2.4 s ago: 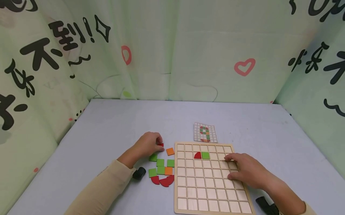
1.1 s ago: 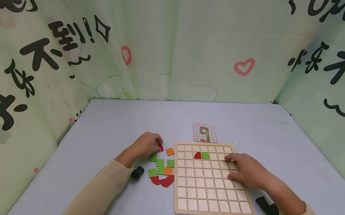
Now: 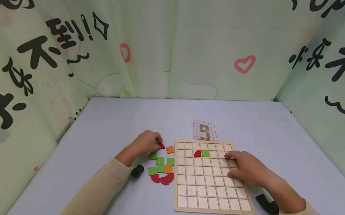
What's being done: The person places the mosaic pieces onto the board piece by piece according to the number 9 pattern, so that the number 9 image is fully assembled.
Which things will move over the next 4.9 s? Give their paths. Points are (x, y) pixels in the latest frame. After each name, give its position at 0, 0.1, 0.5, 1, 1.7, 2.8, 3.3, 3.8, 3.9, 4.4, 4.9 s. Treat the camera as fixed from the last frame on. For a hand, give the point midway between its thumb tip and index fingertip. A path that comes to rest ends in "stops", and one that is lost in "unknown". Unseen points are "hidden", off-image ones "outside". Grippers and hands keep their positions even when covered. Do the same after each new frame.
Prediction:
red quarter-circle tile: (161, 146) (161, 146) (163, 144) (170, 143) (184, 146) (200, 151) (205, 152) (209, 153) (210, 153) (212, 155) (213, 156)
left hand: (166, 145) (166, 145) (167, 143) (175, 143) (187, 146) (204, 149) (208, 150) (212, 151) (212, 152) (215, 153) (215, 153)

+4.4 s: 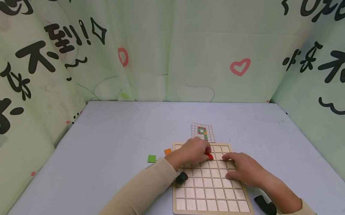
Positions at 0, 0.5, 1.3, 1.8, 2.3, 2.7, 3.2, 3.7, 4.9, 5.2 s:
left hand: (212, 154) (213, 155) (215, 155) (215, 155) (215, 156) (214, 156) (214, 155) (216, 157) (202, 152) (196, 151)

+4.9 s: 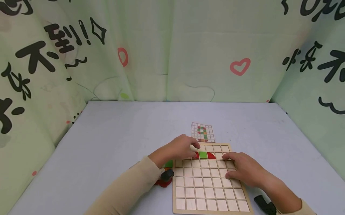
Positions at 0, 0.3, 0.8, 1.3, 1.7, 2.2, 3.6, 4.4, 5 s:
left hand: (202, 151) (195, 150) (186, 149) (177, 148) (174, 148) (172, 148) (173, 151) stops

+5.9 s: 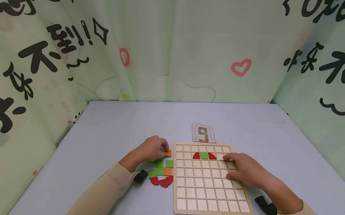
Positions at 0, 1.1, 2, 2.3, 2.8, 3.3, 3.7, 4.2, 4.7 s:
orange square tile: (168, 153) (179, 156) (189, 158) (191, 159) (194, 162) (196, 163) stops
left hand: (172, 153) (183, 156) (193, 156) (196, 158) (198, 160) stops

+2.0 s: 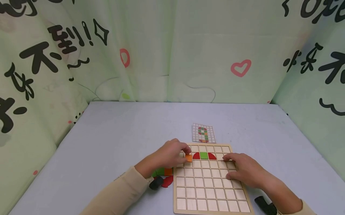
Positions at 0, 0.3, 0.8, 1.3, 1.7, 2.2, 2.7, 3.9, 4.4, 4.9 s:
orange square tile: (189, 158) (191, 159) (194, 162) (196, 163) stops
left hand: (193, 156) (196, 158) (198, 160) (199, 160) stops

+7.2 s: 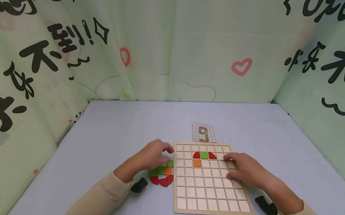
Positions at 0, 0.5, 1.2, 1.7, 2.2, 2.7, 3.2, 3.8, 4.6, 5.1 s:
left hand: (176, 156) (169, 157) (161, 157) (158, 157) (157, 156) (158, 156) (159, 156) (159, 157) (160, 156) (162, 155)

